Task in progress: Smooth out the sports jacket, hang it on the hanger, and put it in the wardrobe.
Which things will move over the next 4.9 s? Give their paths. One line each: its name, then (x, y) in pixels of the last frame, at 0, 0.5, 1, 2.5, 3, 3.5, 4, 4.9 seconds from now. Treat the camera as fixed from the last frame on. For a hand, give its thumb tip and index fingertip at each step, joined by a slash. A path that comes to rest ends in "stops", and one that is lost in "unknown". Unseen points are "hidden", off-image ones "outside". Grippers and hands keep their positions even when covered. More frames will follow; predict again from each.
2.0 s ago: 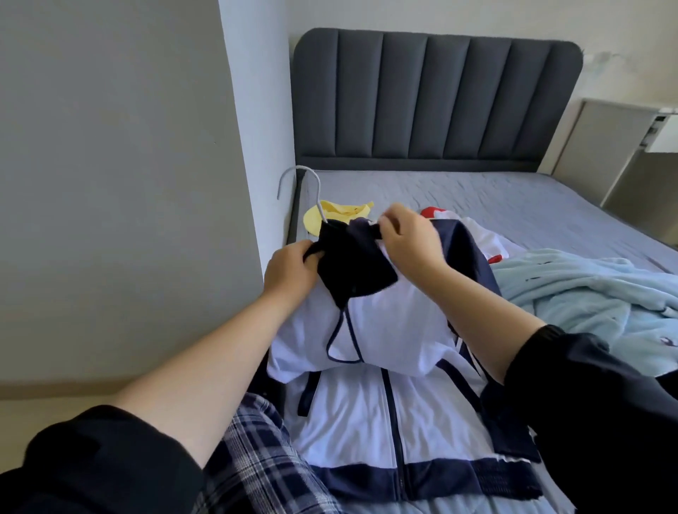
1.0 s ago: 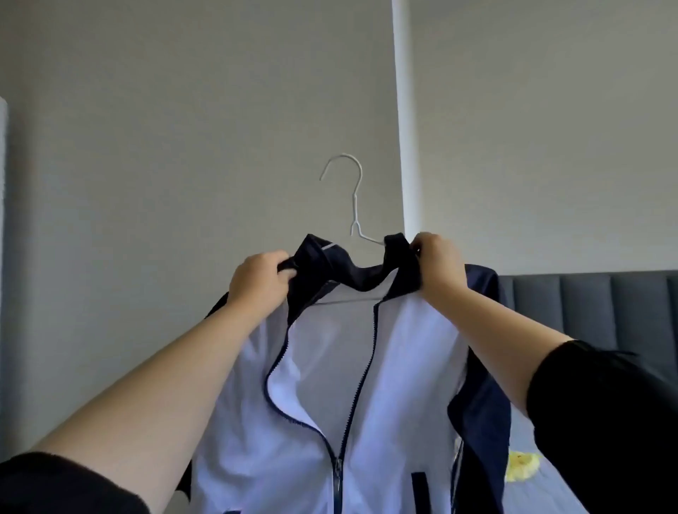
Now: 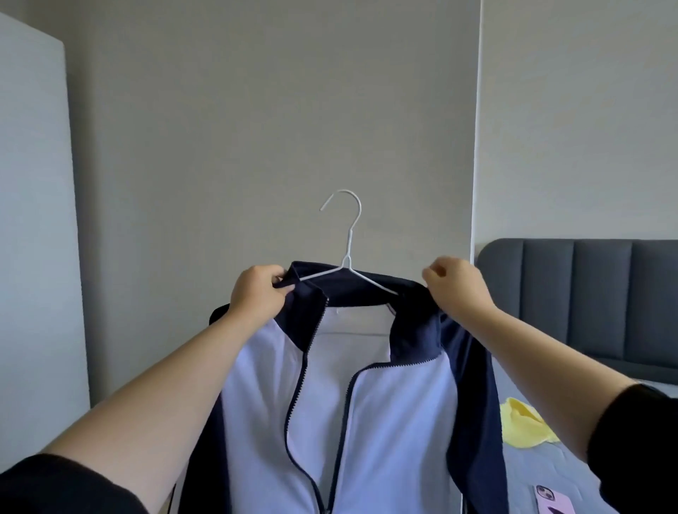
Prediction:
navy and white sports jacket: (339, 445) (378, 460) (399, 478) outside (419, 513) (434, 512) (419, 494) (391, 416)
white wire hanger: (347, 261) (373, 272) (400, 278) (405, 313) (425, 293) (443, 286) (439, 276) (401, 215)
left hand: (287, 286)/(287, 287) (303, 261)/(302, 280) (324, 287)/(329, 304) (355, 323)/(339, 341) (356, 311)/(341, 316) (348, 322)/(356, 336) (348, 311)/(346, 315) (304, 258)/(307, 258)
right hand: (426, 271)/(427, 285) (423, 291)/(439, 309) (451, 298)/(464, 318) (441, 310)/(458, 338) (470, 322)/(484, 335) (493, 318)/(496, 331) (481, 307)/(487, 302) (468, 294)/(480, 311)

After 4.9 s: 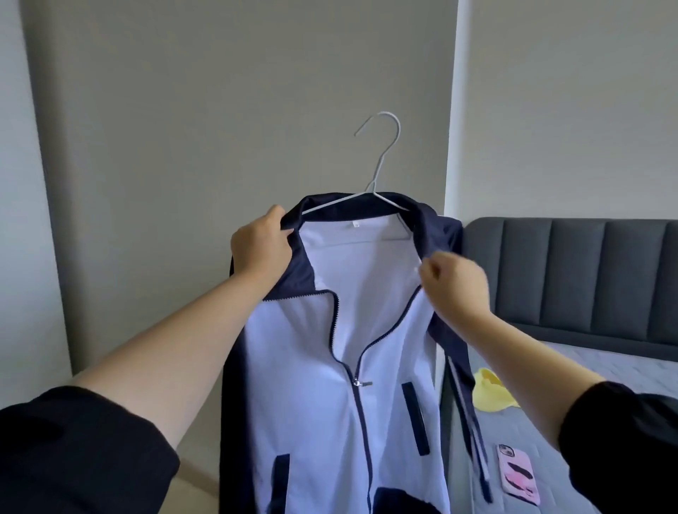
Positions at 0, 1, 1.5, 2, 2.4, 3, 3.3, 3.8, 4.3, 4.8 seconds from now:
navy and white sports jacket: (352, 376) (629, 413) outside outside outside outside outside outside outside outside
white wire hanger: (373, 187) outside (658, 391) (580, 440) (559, 465) stops
left hand: (274, 228)/(276, 229) (496, 120)/(477, 118) (536, 393)/(529, 393) (531, 462)/(515, 431) outside outside outside outside outside outside
right hand: (433, 264)/(442, 279) outside outside (629, 490)/(633, 472) outside outside outside outside (577, 463)/(569, 455) (573, 447)/(560, 450)

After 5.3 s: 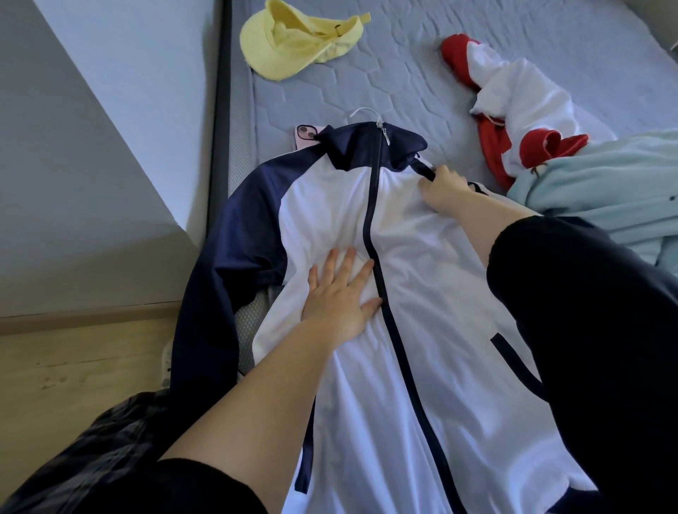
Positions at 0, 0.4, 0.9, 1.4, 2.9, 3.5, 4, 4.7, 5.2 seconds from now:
navy and white sports jacket: (388, 318) (389, 316) (371, 285) hidden hidden hidden hidden hidden hidden
white wire hanger: (373, 117) (379, 103) outside hidden hidden hidden hidden hidden hidden
left hand: (378, 294)/(369, 254) (377, 295)/(372, 254) outside unknown
right hand: (423, 182)/(434, 180) (415, 158)/(427, 183) outside/(452, 47) unknown

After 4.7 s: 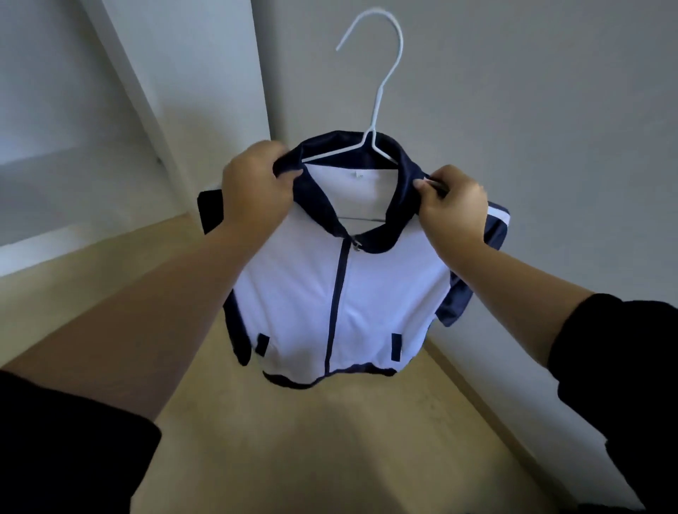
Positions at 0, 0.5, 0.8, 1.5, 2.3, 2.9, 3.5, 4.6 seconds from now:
navy and white sports jacket: (339, 286) hidden hidden outside outside outside outside outside
white wire hanger: (371, 135) outside outside outside outside outside outside hidden
left hand: (293, 165)/(285, 167) outside unknown
right hand: (421, 179)/(428, 196) outside outside outside outside outside outside outside

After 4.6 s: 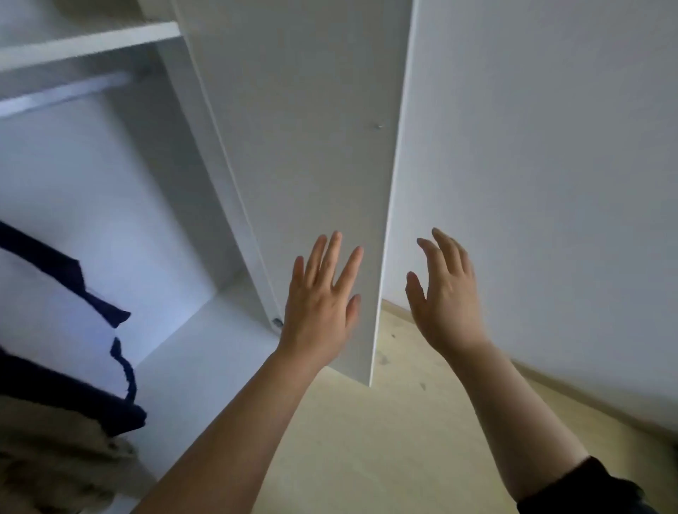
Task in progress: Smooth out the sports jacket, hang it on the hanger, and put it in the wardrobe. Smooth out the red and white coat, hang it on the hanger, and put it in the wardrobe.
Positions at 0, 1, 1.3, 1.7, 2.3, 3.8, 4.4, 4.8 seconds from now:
left hand: (357, 296)/(354, 248) outside outside outside outside outside outside outside
right hand: (411, 275)/(422, 245) outside outside outside outside outside outside outside

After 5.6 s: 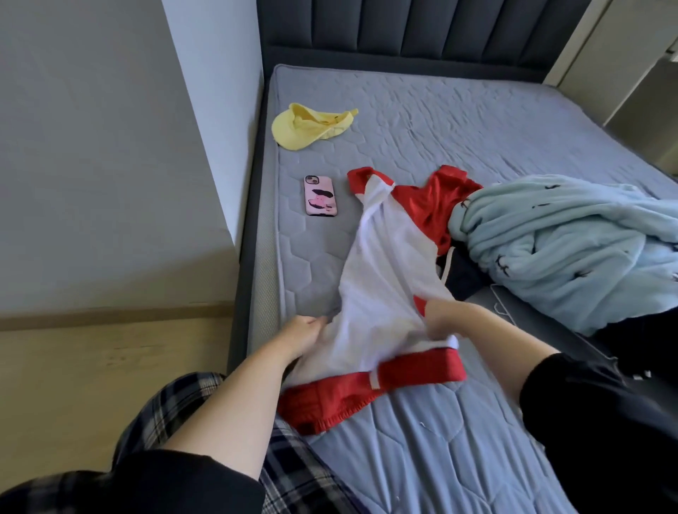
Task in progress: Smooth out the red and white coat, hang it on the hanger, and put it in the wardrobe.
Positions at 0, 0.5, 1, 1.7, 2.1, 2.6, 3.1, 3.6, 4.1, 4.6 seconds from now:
red and white jacket: (381, 291) (399, 331) (375, 338) (391, 356) (381, 344) (373, 342) (369, 333) (347, 299) (333, 134) (336, 10)
left hand: (326, 316)/(328, 334) (338, 344)/(340, 347) (290, 293)/(284, 266) (330, 324)/(325, 305) (260, 287)/(263, 295) (316, 294)/(321, 265) (315, 277)/(315, 247) (296, 88)/(314, 102) unknown
right hand: (423, 322)/(432, 322) (423, 292)/(438, 272) (428, 300)/(427, 295) (448, 311)/(444, 303) (422, 270)/(426, 255) (396, 288)/(385, 282) (398, 247)/(396, 253) (434, 72)/(420, 71) outside unknown

